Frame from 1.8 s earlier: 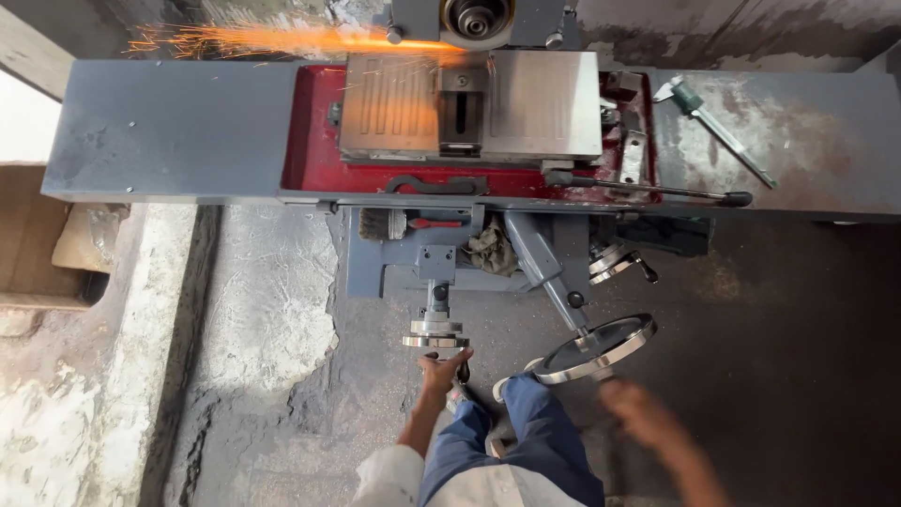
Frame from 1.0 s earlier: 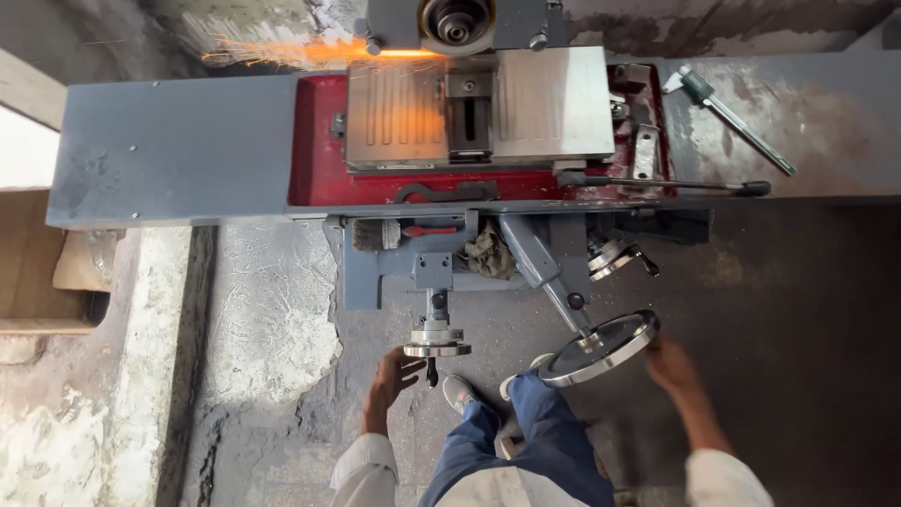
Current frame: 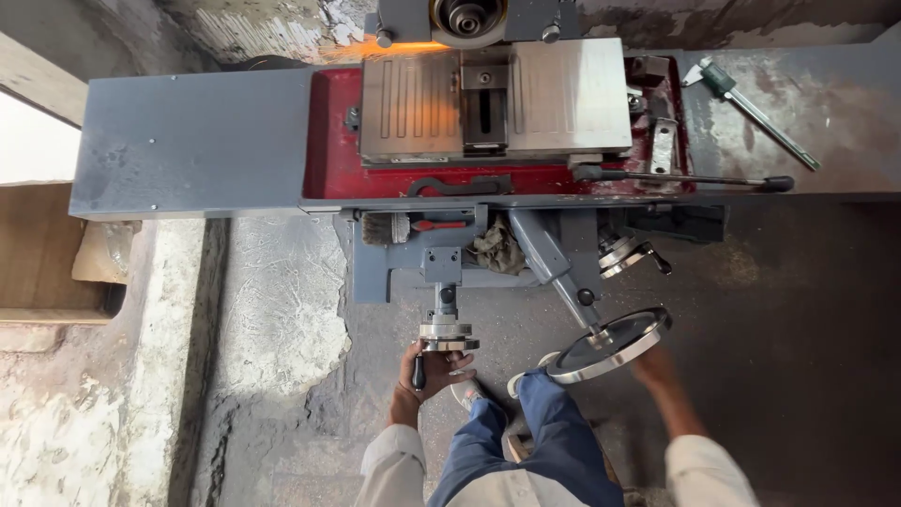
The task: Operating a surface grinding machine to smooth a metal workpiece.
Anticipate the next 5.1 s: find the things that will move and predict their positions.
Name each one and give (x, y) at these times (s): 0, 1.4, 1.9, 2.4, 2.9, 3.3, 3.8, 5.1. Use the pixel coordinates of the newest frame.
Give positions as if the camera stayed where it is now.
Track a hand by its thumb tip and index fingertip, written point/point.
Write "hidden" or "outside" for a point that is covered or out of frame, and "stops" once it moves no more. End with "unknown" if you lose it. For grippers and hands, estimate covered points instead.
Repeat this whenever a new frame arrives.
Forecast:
left hand: (420, 344)/(459, 342) (435, 347)/(437, 359) (478, 340)/(483, 372) (490, 339)/(490, 353) (446, 365)/(416, 354) (447, 342)/(462, 357) (433, 372)/(396, 358) (393, 345)/(405, 359)
right hand: (628, 344)/(631, 339) (664, 333)/(668, 353) (568, 390)/(569, 380) (569, 398)/(565, 418) (646, 370)/(644, 388) (550, 395)/(554, 400) (657, 350)/(657, 358) (596, 365)/(611, 355)

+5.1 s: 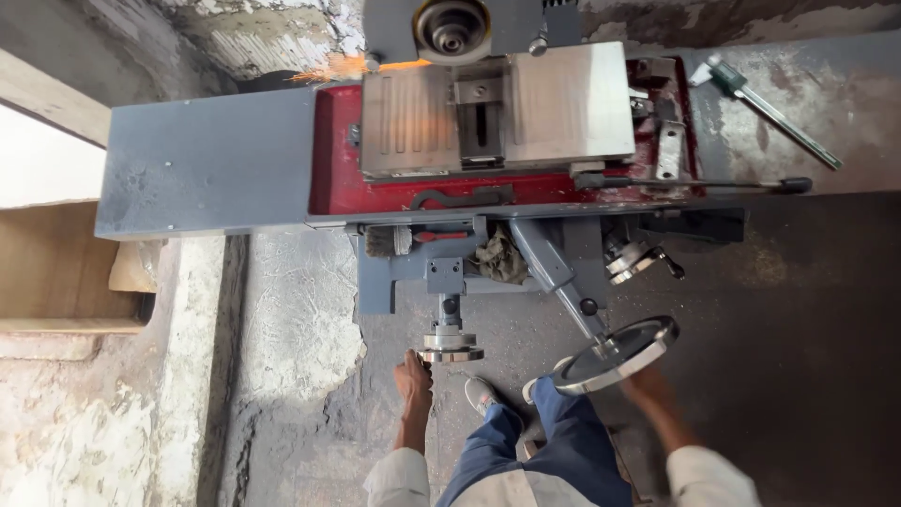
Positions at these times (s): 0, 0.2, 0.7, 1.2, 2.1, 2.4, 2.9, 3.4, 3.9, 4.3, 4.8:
large chrome-rimmed handwheel: (617, 355) (611, 342) (620, 350) (628, 354) (633, 349) (624, 350) (636, 355) (635, 345) (625, 343) (639, 356) (627, 349)
left hand: (412, 351)/(425, 364) (413, 358)/(424, 364) (501, 362)/(457, 350) (494, 352)/(481, 362) (432, 349)/(444, 366) (430, 359)/(436, 364) (517, 362)/(486, 354) (500, 342)/(497, 350) (426, 352)/(440, 365) (496, 375)/(455, 357) (504, 348)/(487, 356)
right hand: (618, 363)/(633, 353) (678, 339)/(672, 355) (575, 391)/(579, 406) (595, 390)/(595, 380) (589, 383)/(594, 401) (686, 358)/(683, 382) (595, 401)/(595, 388) (611, 391)/(604, 413) (659, 375)/(655, 388) (594, 408)/(594, 401) (686, 359)/(688, 376)

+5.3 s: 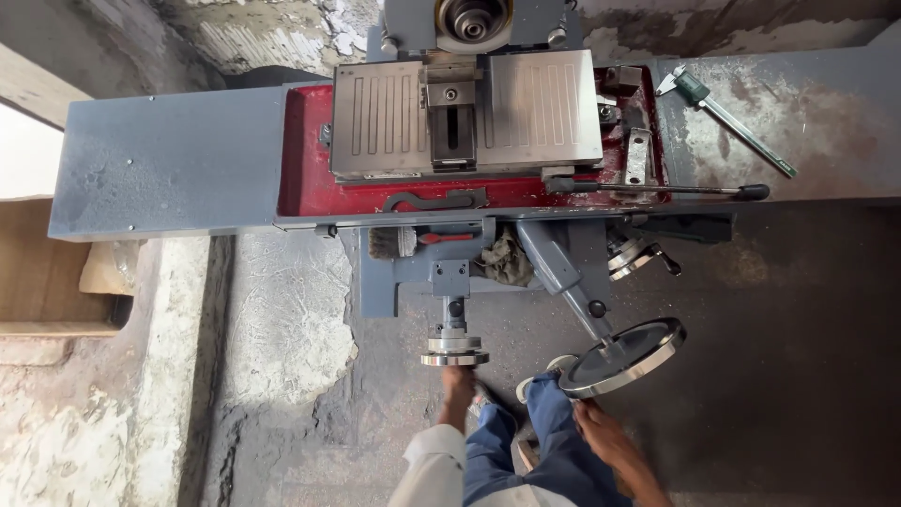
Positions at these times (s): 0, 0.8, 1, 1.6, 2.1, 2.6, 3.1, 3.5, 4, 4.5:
large chrome-rimmed handwheel: (622, 358) (609, 344) (616, 334) (555, 357) (556, 346) (563, 352) (535, 365) stops
small chrome cross-feed handwheel: (455, 356) (407, 352) (407, 352) (407, 352) (407, 352) (407, 352) (407, 352) hidden hidden hidden
green digital caliper: (724, 118) (724, 118) (724, 118) (717, 37) outside outside (588, 34) (504, 32) (447, 58) (451, 58)
left hand: (452, 352)/(469, 364) (522, 369)/(524, 372) (595, 391)/(588, 359) (598, 368)/(595, 360) (557, 423)/(549, 368) (620, 369)/(618, 365) (642, 299)/(634, 301) (539, 159)/(532, 126) (468, 87)/(464, 79) (457, 92)/(460, 55)
right hand: (578, 402)/(579, 424) (721, 312)/(723, 317) (746, 151)/(754, 146) (709, 124)/(732, 116) (639, 131)/(676, 122) (648, 142)/(664, 150) (596, 146)/(625, 127) (512, 85)/(547, 88) (444, 4)/(448, 36) (446, 10)/(457, 38)

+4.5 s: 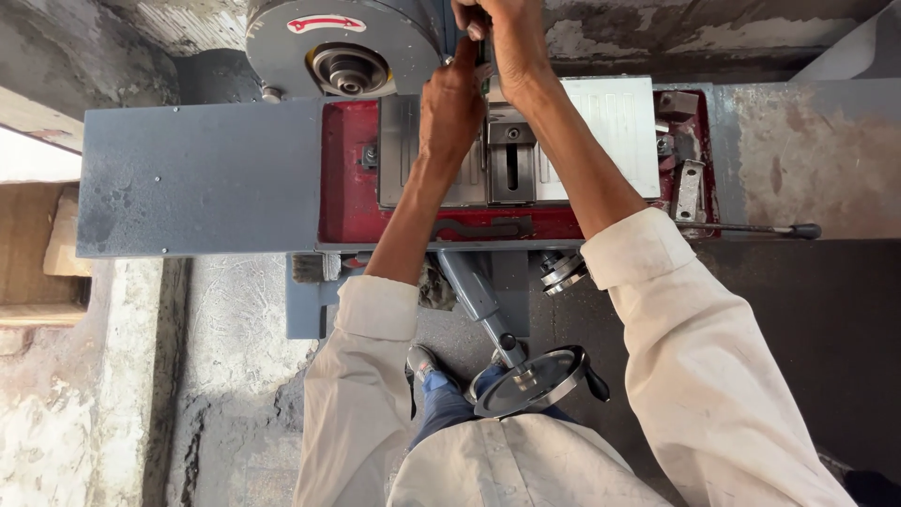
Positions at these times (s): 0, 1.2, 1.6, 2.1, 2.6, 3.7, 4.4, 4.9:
small chrome height-adjustment handwheel: (565, 273) (565, 273) (565, 273) (565, 273) (565, 273) (575, 251) (567, 251) (594, 261)
green digital caliper: (483, 63) (493, 68) (494, 71) (531, 4) (770, 98) hidden hidden (754, 134)
left hand: (463, 79)/(470, 37) (482, 75)/(480, 27) (474, 83)/(481, 36) (479, 81)/(492, 47) (443, 292)/(438, 281) (375, 400)/(308, 376) (382, 402)/(314, 382) (382, 378)/(381, 381)
right hand: outside/(476, 24) outside/(475, 22) outside/(466, 8) (483, 16)/outside (716, 90)/(742, 94) (555, 287)/(573, 259) (525, 306)/(571, 270) (577, 321)/(583, 351)

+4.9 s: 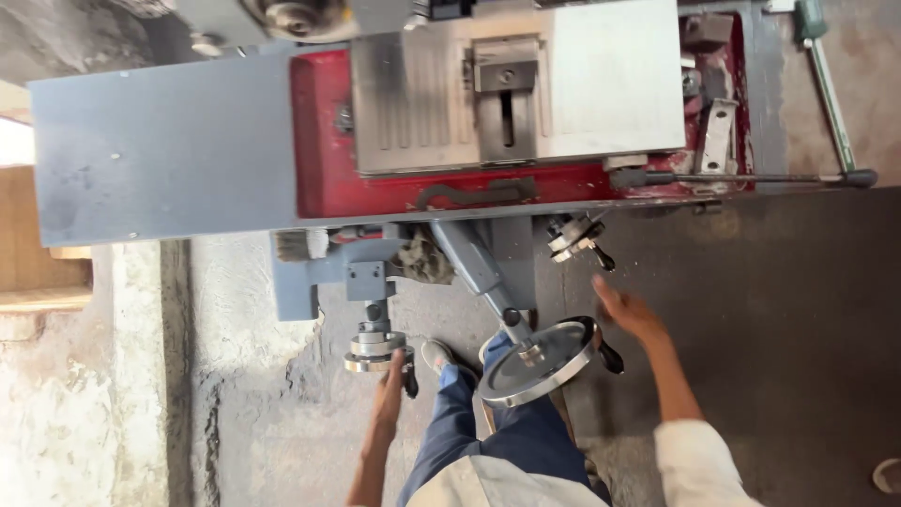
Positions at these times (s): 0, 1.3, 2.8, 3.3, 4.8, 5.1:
large chrome-rimmed handwheel: (541, 362) (618, 327) (640, 321) (632, 320) (629, 318) (621, 303)
small chrome cross-feed handwheel: (377, 359) (431, 315) (453, 309) (445, 308) stops
left hand: (395, 356)/(395, 357) (472, 336)/(463, 332) (467, 308)/(470, 306) (477, 316)/(469, 308) (415, 323)/(425, 313) (418, 296)/(450, 301)
right hand: (598, 281)/(606, 312) (645, 332)/(638, 336) (608, 352)/(597, 369) (662, 320)/(661, 340) (676, 311)/(676, 326) (586, 322)/(589, 311)

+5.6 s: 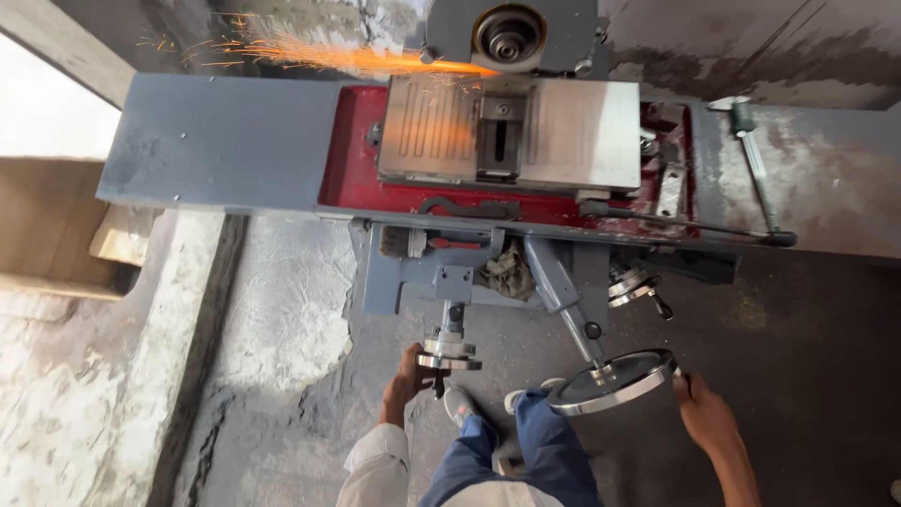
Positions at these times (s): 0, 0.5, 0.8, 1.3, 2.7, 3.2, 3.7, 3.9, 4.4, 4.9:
large chrome-rimmed handwheel: (612, 383) (616, 381) (610, 379) (600, 386) (603, 385) (606, 377) (602, 366) (602, 377) (608, 381) (612, 382)
left hand: (420, 347)/(437, 359) (430, 348)/(431, 351) (434, 360)/(426, 348) (447, 363)/(408, 345) (453, 360)/(462, 367) (463, 355)/(461, 359) (464, 363)/(454, 366) (479, 368)/(481, 367) (483, 375)/(477, 365) (461, 357)/(447, 351)
right hand: (679, 380)/(683, 388) (566, 411)/(565, 426) (672, 375)/(672, 382) (580, 401)/(591, 391) (562, 418)/(566, 412) (588, 425)/(583, 441) (646, 385)/(647, 401) (620, 387)/(624, 375) (642, 384)/(649, 379) (566, 408)/(566, 424)

